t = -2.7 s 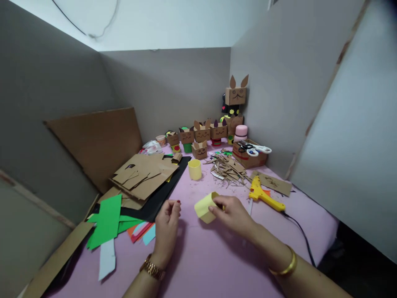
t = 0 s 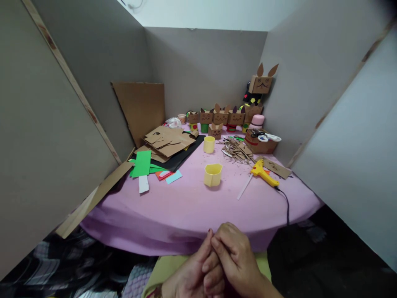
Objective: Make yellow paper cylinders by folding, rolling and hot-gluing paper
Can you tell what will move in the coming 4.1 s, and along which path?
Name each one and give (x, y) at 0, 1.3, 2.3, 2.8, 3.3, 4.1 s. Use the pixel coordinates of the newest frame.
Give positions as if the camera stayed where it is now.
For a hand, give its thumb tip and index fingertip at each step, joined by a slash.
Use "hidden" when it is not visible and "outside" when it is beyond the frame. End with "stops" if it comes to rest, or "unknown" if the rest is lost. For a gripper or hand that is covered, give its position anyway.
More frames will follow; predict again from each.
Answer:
yellow paper cylinder: (213, 175) (213, 175) (213, 175) (213, 175) (213, 175) (217, 184)
left hand: (211, 229)/(203, 270) (212, 231)/(218, 219) (200, 209)/(200, 207) (149, 190)/(152, 182) unknown
right hand: (216, 238)/(218, 256) (218, 220)/(214, 229) (219, 220)/(209, 222) (218, 222)/(212, 224) (216, 218)/(211, 219) (233, 191)/(234, 179)

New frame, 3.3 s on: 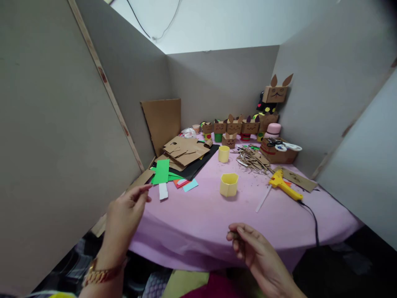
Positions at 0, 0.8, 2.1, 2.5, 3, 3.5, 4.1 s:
yellow paper cylinder: (229, 185) (235, 193) (254, 257) (246, 258) (248, 257) (250, 259) (250, 260)
right hand: (236, 227)/(231, 228) (252, 201)/(253, 189) (258, 222)/(259, 237) (250, 228)/(249, 241) (255, 224)/(254, 235) (256, 226)/(258, 237) (255, 228)/(255, 240)

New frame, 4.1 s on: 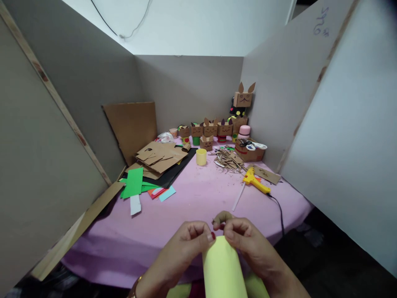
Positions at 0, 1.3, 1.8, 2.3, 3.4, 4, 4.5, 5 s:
yellow paper cylinder: (223, 269) (218, 254) (219, 248) (217, 251) (210, 237) (213, 236) (214, 237) (217, 233)
right hand: (226, 234)/(227, 246) (219, 240)/(220, 246) (220, 239)/(220, 241) (218, 237)/(220, 242) (220, 220)/(223, 232) (220, 217)/(223, 231) (222, 217)/(213, 228) (226, 213)/(222, 219)

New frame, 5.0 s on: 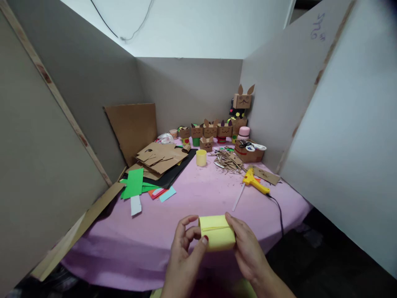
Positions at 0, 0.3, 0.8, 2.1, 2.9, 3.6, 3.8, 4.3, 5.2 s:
yellow paper cylinder: (217, 233) (217, 234) (214, 234) (210, 228) (210, 229) (213, 230) (209, 232) (210, 236) (210, 227)
left hand: (207, 233)/(196, 218) (205, 231)/(202, 219) (203, 231)/(200, 221) (206, 231)/(191, 215) (205, 233)/(191, 210) (200, 234)/(191, 209) (202, 234)/(191, 210) (195, 230)/(186, 209) (202, 236)/(188, 210)
right hand: (226, 213)/(222, 219) (226, 213)/(221, 219) (222, 219)/(215, 222) (212, 229)/(206, 226) (219, 227)/(207, 226) (222, 232)/(209, 231) (218, 235)/(208, 242) (223, 230)/(220, 249) (223, 226)/(215, 229)

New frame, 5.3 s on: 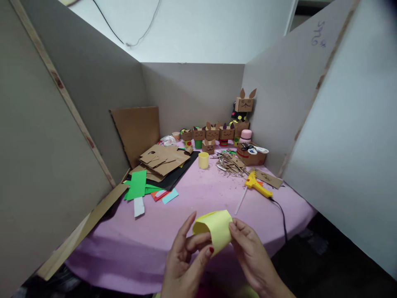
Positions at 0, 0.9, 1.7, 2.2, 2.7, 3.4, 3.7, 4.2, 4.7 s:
yellow paper cylinder: (213, 232) (209, 246) (202, 233) (211, 239) (201, 222) (206, 171) stops
left hand: (208, 243)/(193, 214) (196, 230)/(201, 228) (194, 225)/(201, 226) (209, 241)/(214, 237) (192, 212)/(195, 212) (189, 176)/(187, 177) (192, 179)/(191, 180) (194, 181)/(194, 182) (196, 182)/(195, 182)
right hand: (227, 223)/(221, 226) (222, 229)/(219, 228) (214, 250)/(211, 262) (220, 233)/(217, 252) (218, 231)/(216, 210) (205, 167)/(207, 166) (213, 174)/(212, 165) (214, 164)/(213, 164) (222, 167)/(219, 171)

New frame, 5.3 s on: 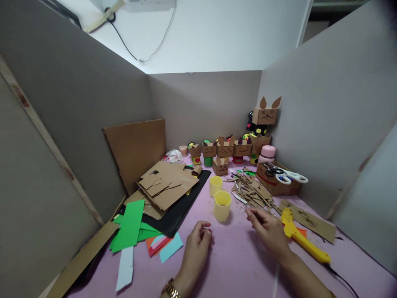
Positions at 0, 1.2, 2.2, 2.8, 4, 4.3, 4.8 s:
left hand: (210, 230)/(212, 227) (210, 231)/(213, 227) (210, 230)/(212, 226) (209, 235)/(212, 230) (210, 239)/(214, 234) (210, 239)/(215, 234) (210, 236)/(214, 231)
right hand: (249, 213)/(245, 214) (245, 217)/(241, 217) (242, 219)/(238, 222) (244, 220)/(241, 222) (238, 224)/(236, 226) stops

